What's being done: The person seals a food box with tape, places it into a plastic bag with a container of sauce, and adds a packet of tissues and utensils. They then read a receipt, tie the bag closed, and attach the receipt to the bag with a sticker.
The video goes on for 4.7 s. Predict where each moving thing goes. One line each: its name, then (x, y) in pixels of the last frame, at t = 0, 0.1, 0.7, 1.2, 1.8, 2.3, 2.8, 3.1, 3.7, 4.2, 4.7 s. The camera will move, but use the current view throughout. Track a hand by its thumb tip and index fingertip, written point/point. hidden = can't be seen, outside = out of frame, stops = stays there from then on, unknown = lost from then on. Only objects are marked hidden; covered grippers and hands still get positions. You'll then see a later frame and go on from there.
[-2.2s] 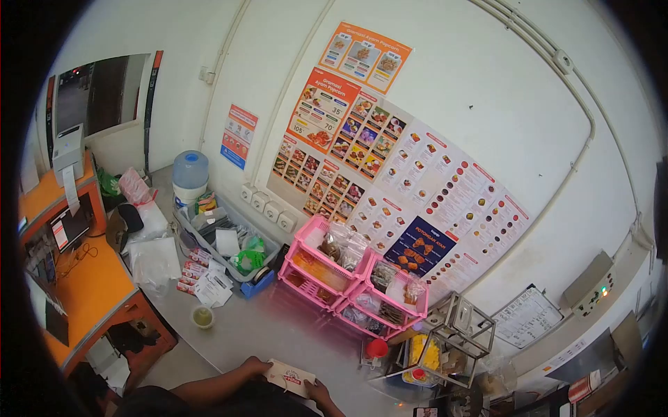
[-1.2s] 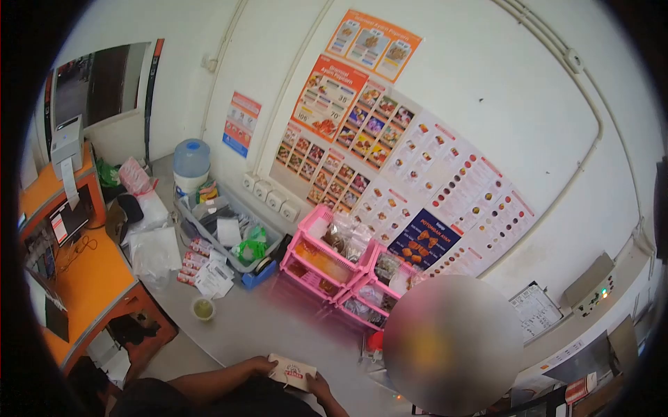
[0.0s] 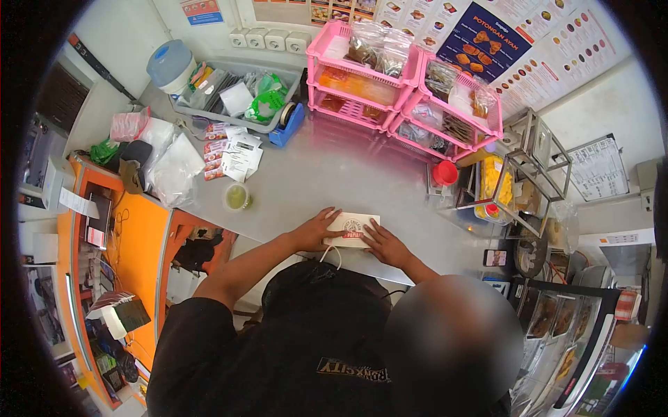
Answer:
cream and red food box: (352, 229) (352, 230) (353, 234) (305, 204) (287, 202) (288, 201) (289, 201) (294, 197) (298, 192) stops
strip of clear tape: hidden hidden hidden hidden hidden hidden (309, 156) (303, 196) (300, 214) (298, 207) (301, 216)
left hand: (329, 245)/(348, 231) (329, 246)/(349, 233) (333, 252)/(347, 238) (302, 225)/(307, 215) (273, 219)/(281, 212) (272, 218)/(281, 213) (276, 220)/(283, 213) (285, 219)/(290, 206) (291, 213)/(297, 196) stops
right hand: (367, 249)/(361, 231) (369, 248)/(361, 233) (379, 253)/(370, 242) (336, 211)/(323, 203) (276, 132)/(293, 116) (295, 119)/(294, 121) (309, 148)/(310, 154) (304, 191)/(304, 194) (299, 211)/(300, 212) (300, 206)/(300, 205) (301, 218)/(301, 218)

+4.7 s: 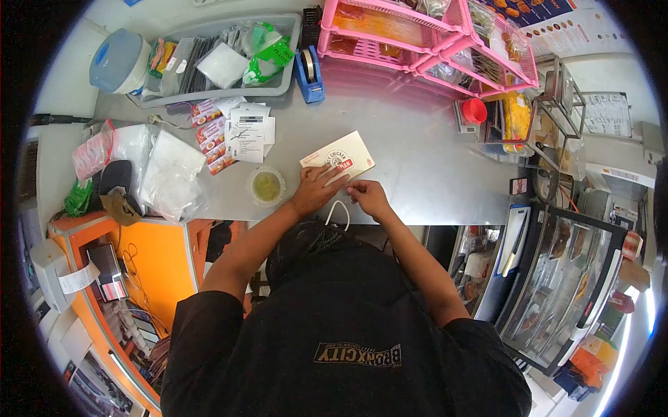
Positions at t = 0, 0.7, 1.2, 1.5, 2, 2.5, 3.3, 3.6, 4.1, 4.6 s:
clear plastic carrier bag: (172, 192) (172, 192) (172, 192) (168, 190) (65, 213) (78, 261) (367, 291) (417, 286) (440, 286) (486, 284)
left hand: (336, 187)/(344, 170) (337, 186)/(345, 167) (200, 175)/(201, 173) (184, 193)/(178, 198) (44, 217)/(54, 212) (64, 272)/(60, 267) (324, 290)/(322, 275) (402, 269)/(397, 255) (368, 253)/(361, 271) (477, 288)/(484, 285)
right hand: (347, 187)/(346, 187) (350, 178)/(350, 173) (420, 166)/(417, 169) (430, 203)/(426, 205) (374, 145)/(372, 140) (131, 259)/(116, 244) (468, 269)/(502, 239) (413, 318)/(410, 296) (467, 298)/(467, 292) (476, 270)/(497, 259)

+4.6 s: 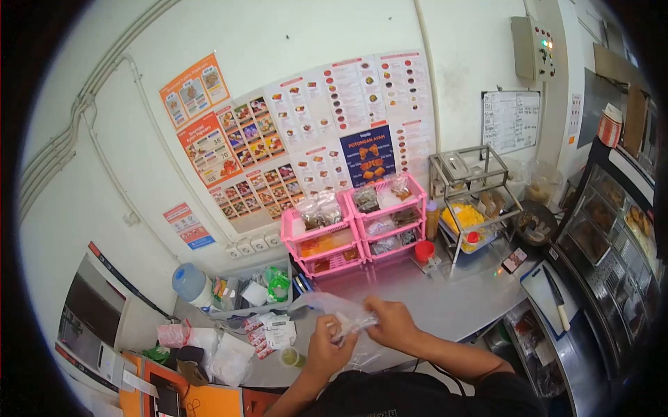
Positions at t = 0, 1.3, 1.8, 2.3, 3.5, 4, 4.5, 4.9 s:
clear plastic carrier bag: (339, 318) (347, 292) (354, 306) (311, 344) (193, 370) (173, 384) (182, 402) (180, 392)
left hand: (344, 326)/(342, 320) (328, 308)/(319, 300) (321, 313)/(311, 299) (280, 332)/(282, 330) (181, 387)/(179, 385) (179, 387)/(179, 387) (191, 411)/(192, 411) (189, 405)/(189, 405)
right hand: (364, 326)/(362, 309) (357, 311)/(357, 294) (376, 310)/(378, 291) (329, 349)/(325, 343) (197, 338)/(199, 344) (265, 303)/(269, 301) (259, 304)/(261, 302) (277, 291)/(277, 287)

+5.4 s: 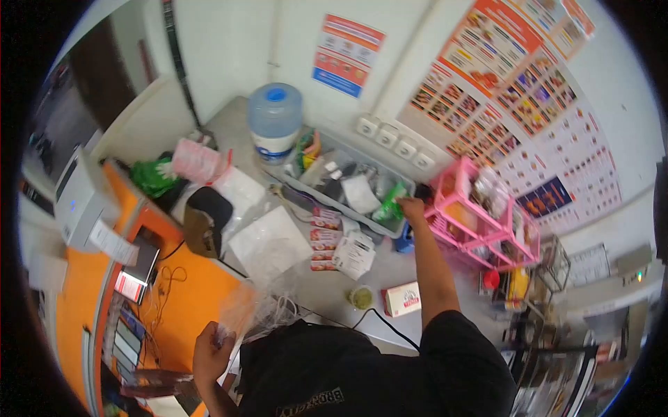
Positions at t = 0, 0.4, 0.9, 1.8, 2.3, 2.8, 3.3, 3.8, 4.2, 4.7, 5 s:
cream and red food box: (403, 299) (403, 299) (403, 299) (403, 299) (403, 299) (403, 299) (403, 299) (403, 299) (404, 297) (419, 325) (391, 326)
clear plastic carrier bag: (259, 304) (263, 301) (274, 291) (274, 291) (274, 297) (266, 300) (280, 308) (298, 303) (339, 317) (415, 348) (425, 338)
clear plastic glove: hidden hidden hidden (415, 175) (417, 186) (422, 189) (292, 311) (331, 312) hidden hidden hidden
clear plastic glove: hidden hidden hidden hidden hidden (429, 145) (501, 302) stops
left hand: (231, 336)/(224, 334) (236, 319)/(229, 320) (248, 318)/(241, 318) (249, 317)/(241, 319) (253, 315)/(246, 315) (239, 303)/(238, 305) (277, 306)/(283, 297) (249, 307)/(244, 303) (310, 318)/(303, 321) (418, 344)/(415, 343) (453, 361)/(456, 360)
right hand: (397, 197)/(400, 200) (410, 185)/(411, 187) (399, 187)/(402, 191) (415, 178)/(419, 177) (422, 169)/(426, 173) (425, 187)/(413, 182) (260, 299)/(252, 289) (376, 318)/(359, 292) (411, 312)/(399, 283) (460, 346)/(448, 301) (437, 338)/(404, 336)

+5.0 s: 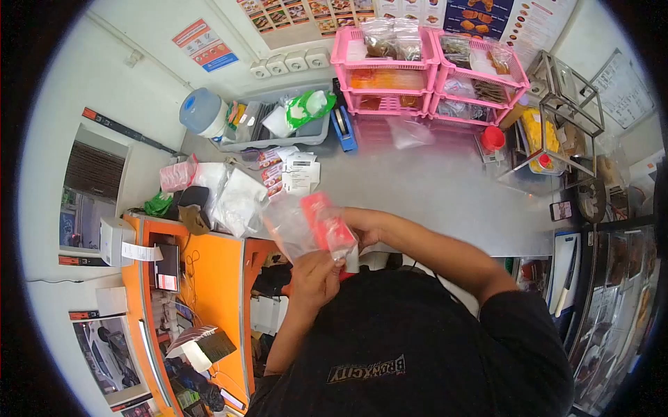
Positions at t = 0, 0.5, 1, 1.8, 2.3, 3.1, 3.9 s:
cream and red food box: (329, 229) (398, 222) (422, 208) (407, 200) (378, 200) stops
clear plastic carrier bag: (303, 227) (392, 216) (422, 209) (400, 198) (393, 200) (377, 197) (377, 197)
clear plastic glove: (409, 132) (409, 132) (409, 132) (409, 132) (525, 131) (524, 109) hidden
left hand: (334, 253)/(335, 251) (375, 232)/(371, 231) (421, 233)/(419, 231) (395, 182)/(390, 189) (364, 172)/(358, 182) (402, 157)/(404, 125) (417, 159)/(430, 135)
right hand: (325, 226)/(317, 234) (410, 199)/(392, 207) (439, 196)/(417, 195) (398, 209)/(383, 190) (506, 148)/(504, 146) (508, 131)/(504, 126) (433, 154)/(426, 159)

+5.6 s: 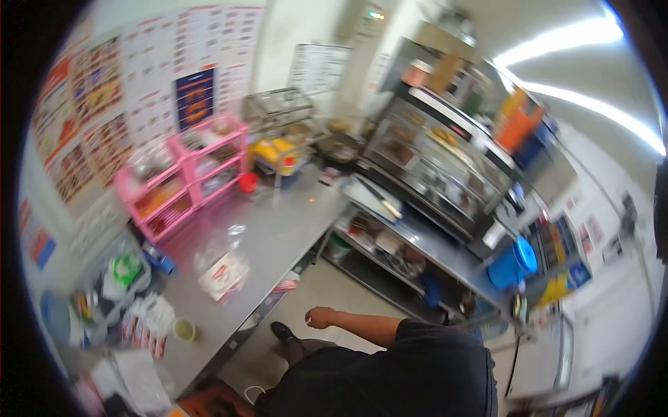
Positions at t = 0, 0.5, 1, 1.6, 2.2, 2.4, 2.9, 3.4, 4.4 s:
white printed receipt: hidden (494, 141) (487, 123) (285, 234) (253, 246) (268, 238) (284, 233) (260, 239) (244, 234)

